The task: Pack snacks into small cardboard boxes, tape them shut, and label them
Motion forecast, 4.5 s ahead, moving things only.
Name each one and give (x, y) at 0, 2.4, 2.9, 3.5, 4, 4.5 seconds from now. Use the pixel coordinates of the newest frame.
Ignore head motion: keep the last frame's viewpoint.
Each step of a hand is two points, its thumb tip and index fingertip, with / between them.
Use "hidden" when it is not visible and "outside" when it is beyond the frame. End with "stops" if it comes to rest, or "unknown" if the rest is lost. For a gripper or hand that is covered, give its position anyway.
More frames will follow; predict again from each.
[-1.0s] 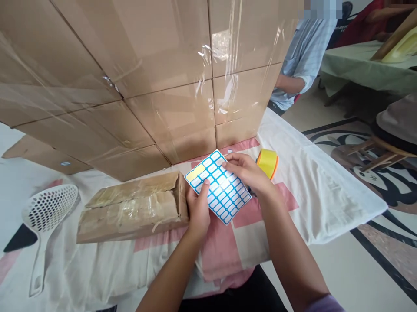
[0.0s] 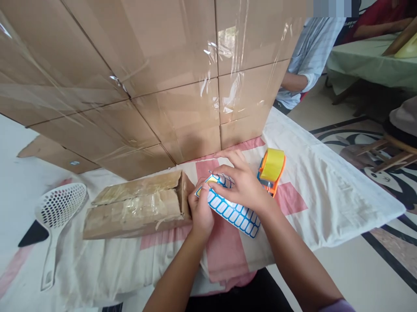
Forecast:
blue-bordered label sheet: (231, 207) (237, 180) stops
small label sticker: hidden (205, 180) (197, 198) (193, 199) stops
right hand: (210, 184)/(211, 178) (203, 181)/(205, 183) (198, 195)/(199, 198) (194, 198)/(193, 198) (190, 197)/(193, 196) (188, 198)/(194, 199)

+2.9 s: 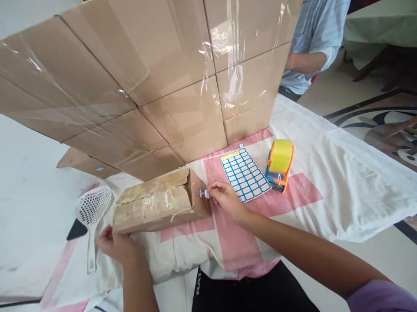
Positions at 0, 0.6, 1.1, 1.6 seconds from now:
left hand: (122, 226)/(111, 229) (128, 223)/(119, 228) (130, 223)/(122, 227) (132, 223)/(125, 225)
right hand: (208, 190)/(209, 193) (204, 194)/(204, 193) (200, 192)/(203, 192) (198, 193)/(204, 194)

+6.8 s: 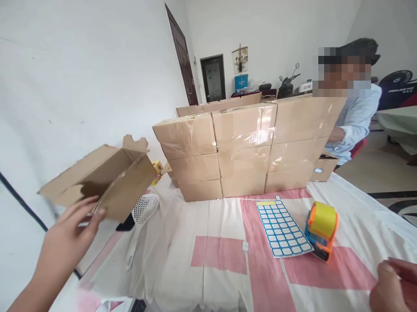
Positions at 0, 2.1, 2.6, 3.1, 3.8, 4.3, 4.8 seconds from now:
small cardboard box with tabbed flaps: (104, 180) hidden hidden hidden (218, 241) (224, 239) (228, 237)
yellow snack box: (156, 172) (152, 170) (151, 167) (204, 225) (229, 245) (229, 245) (231, 239)
left hand: (110, 210)/(109, 206) (159, 179)/(149, 171) (148, 177)/(142, 176) (166, 249)/(162, 232) (169, 239)/(172, 222) (178, 242)/(195, 236) unknown

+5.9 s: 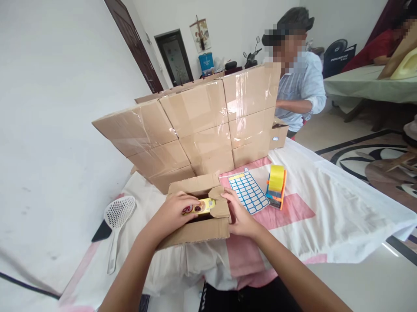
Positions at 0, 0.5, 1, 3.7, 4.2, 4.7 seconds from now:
small cardboard box with tabbed flaps: (197, 214) (197, 214) (199, 216) (191, 222) stops
left hand: (194, 210)/(200, 205) (169, 232)/(169, 219) (202, 227)/(197, 208) unknown
right hand: (219, 228)/(220, 195) (219, 225)/(220, 201) (230, 214)/(224, 191) unknown

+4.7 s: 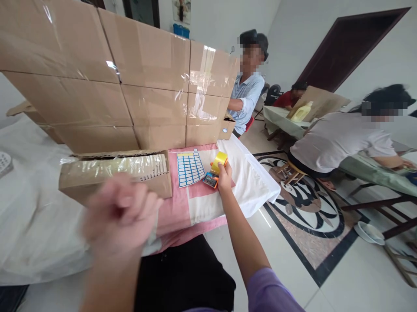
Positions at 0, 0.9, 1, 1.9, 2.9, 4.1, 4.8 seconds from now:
orange and blue tape dispenser with yellow roll: (217, 168) (216, 169) (217, 169) hidden (233, 178) (226, 183) (227, 183)
left hand: (115, 173)/(131, 201) (213, 183)/(216, 184) (214, 185)/(218, 186) (216, 201)/(217, 202) (228, 208)/(224, 208) (209, 204)/(210, 217) (201, 200)/(201, 212)
right hand: (219, 162)/(218, 160) (226, 163)/(217, 169) (226, 163)/(219, 171) unknown

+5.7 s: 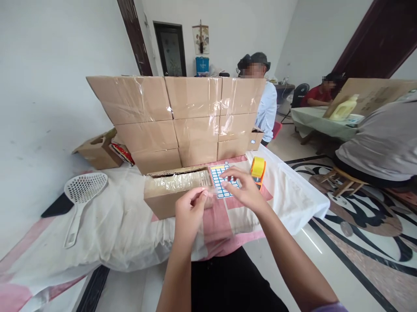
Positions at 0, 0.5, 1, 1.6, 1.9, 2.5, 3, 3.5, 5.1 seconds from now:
small cardboard box with tabbed flaps: (176, 192) (176, 192) (180, 191) (181, 188) (181, 187) (181, 187) (180, 188) (181, 189) (291, 146)
strip of clear tape: (212, 194) (183, 189) (175, 181) (179, 173) (178, 179) (179, 175) (177, 179) (177, 179) (295, 139)
left hand: (206, 192)/(209, 190) (163, 186)/(158, 179) (166, 187)/(168, 182) (174, 189)/(172, 180) (168, 189)/(172, 179) (172, 188)/(169, 180) (168, 194)/(174, 181) (170, 193)/(179, 188) (187, 197)/(185, 192)
right hand: (223, 183)/(222, 181) (203, 188)/(200, 194) (174, 173)/(179, 175) (178, 163)/(181, 167) (179, 174)/(181, 178) (178, 163)/(181, 168) (180, 174)/(181, 178) (178, 179)/(180, 172) (285, 162)/(320, 151)

